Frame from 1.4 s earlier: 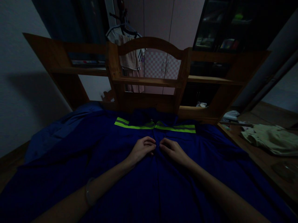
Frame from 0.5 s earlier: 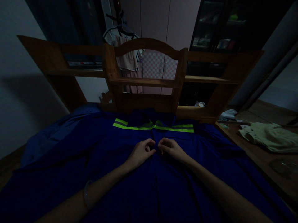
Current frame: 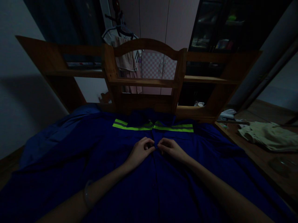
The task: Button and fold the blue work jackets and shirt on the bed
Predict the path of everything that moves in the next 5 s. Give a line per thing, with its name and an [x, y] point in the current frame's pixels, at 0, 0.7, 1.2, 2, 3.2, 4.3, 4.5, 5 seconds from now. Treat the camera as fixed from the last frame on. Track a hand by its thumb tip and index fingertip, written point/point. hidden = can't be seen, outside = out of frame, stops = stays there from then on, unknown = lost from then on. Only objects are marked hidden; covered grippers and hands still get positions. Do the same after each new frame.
left hand: [156, 147]/[155, 145] [155, 148]/[155, 146] [155, 148]/[152, 147] [156, 147]/[153, 145] [157, 147]/[152, 147] [156, 149]/[154, 150] stops
right hand: [159, 145]/[159, 147] [158, 150]/[159, 148] [158, 147]/[159, 148] [159, 149]/[160, 149] stops

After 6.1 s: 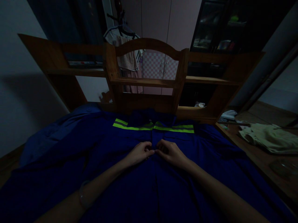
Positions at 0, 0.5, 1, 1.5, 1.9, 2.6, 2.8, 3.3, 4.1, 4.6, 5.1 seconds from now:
dark blue work jacket with reflective stripes: [154, 169] [154, 169] [154, 169] [155, 169] [154, 170] [154, 166] [154, 168] [153, 174] [154, 163] [153, 155] [156, 156]
left hand: [156, 152]/[152, 152] [155, 150]/[152, 151] [155, 149]/[155, 147] [156, 149]/[156, 147] [155, 149]/[156, 148] [155, 147]/[154, 147] [155, 146]/[154, 146] [122, 143]/[120, 131] [118, 133]/[120, 129] [123, 120]/[123, 118] [154, 155]/[154, 149]
right hand: [158, 152]/[158, 149] [159, 152]/[158, 150] [160, 152]/[158, 150] [160, 152]/[159, 150] [160, 152]/[158, 149] [157, 151]/[159, 148] [158, 148]/[160, 147] [197, 153]/[205, 147] [203, 136]/[198, 132] [194, 125]/[193, 121] [164, 153]/[161, 153]

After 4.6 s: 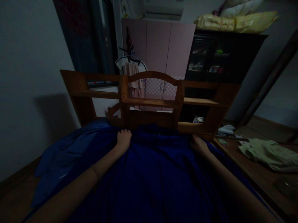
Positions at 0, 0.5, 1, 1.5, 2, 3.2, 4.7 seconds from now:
dark blue work jacket with reflective stripes: [157, 168] [160, 169] [161, 170] [161, 171] [161, 173] [161, 174] [160, 176]
left hand: [131, 134]/[130, 132] [159, 169]/[159, 163] [159, 163]/[157, 163] [160, 157]/[159, 157] [160, 161]/[161, 159] [161, 162]/[164, 157] [159, 166]/[159, 159]
right hand: [193, 140]/[192, 136] [167, 166]/[165, 166] [168, 167]/[167, 170] [166, 164]/[163, 165] [165, 162]/[163, 162] [165, 161]/[165, 161] [163, 166]/[162, 165]

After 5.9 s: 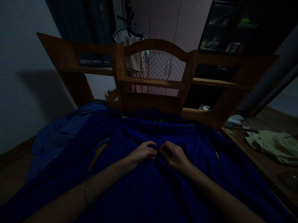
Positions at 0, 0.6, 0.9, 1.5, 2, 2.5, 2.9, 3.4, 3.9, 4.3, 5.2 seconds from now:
right hand: [163, 151]/[162, 152] [163, 149]/[162, 150] [163, 148]/[163, 150] [163, 147]/[164, 149] [163, 146]/[164, 149] [166, 150]/[163, 150] [163, 150]/[162, 151] [164, 147]/[163, 148] [164, 151]/[162, 150] [163, 153]/[162, 149] [173, 141]/[173, 143]

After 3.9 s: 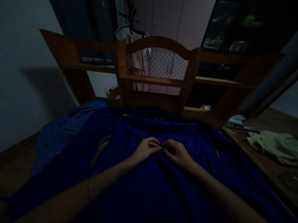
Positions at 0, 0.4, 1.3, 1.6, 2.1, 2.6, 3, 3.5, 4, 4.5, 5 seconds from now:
left hand: [162, 148]/[161, 145] [161, 148]/[161, 144] [161, 145]/[159, 144] [160, 146]/[159, 129] [150, 153]/[157, 130] [158, 146]/[160, 144] [159, 150]/[160, 147] [159, 151]/[162, 144] [160, 152]/[162, 156] [158, 151]/[162, 146] [159, 152]/[158, 148]
right hand: [165, 149]/[163, 148] [164, 150]/[163, 147] [174, 139]/[174, 141] [170, 146]/[168, 147] [173, 152]/[167, 143] [168, 151]/[163, 143] [169, 153]/[167, 149] [169, 155]/[165, 137] [173, 147]/[167, 135] [172, 162]/[165, 165] [172, 163]/[163, 164]

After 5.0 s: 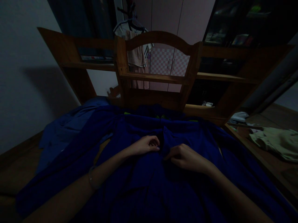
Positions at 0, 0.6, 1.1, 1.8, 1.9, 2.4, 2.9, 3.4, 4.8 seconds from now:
left hand: [161, 149]/[160, 146] [160, 149]/[164, 147] [165, 148]/[162, 150] [159, 152]/[160, 144] [158, 149]/[160, 143] [163, 145]/[164, 142] [165, 144]/[165, 142] [167, 146]/[165, 144] [163, 143]/[164, 147]
right hand: [173, 160]/[164, 161] [173, 161]/[163, 162] [172, 160]/[167, 164] [167, 156]/[162, 158] [168, 152]/[161, 150] [169, 146]/[165, 146] [169, 147]/[169, 146] [169, 149]/[167, 149] [170, 146]/[168, 146]

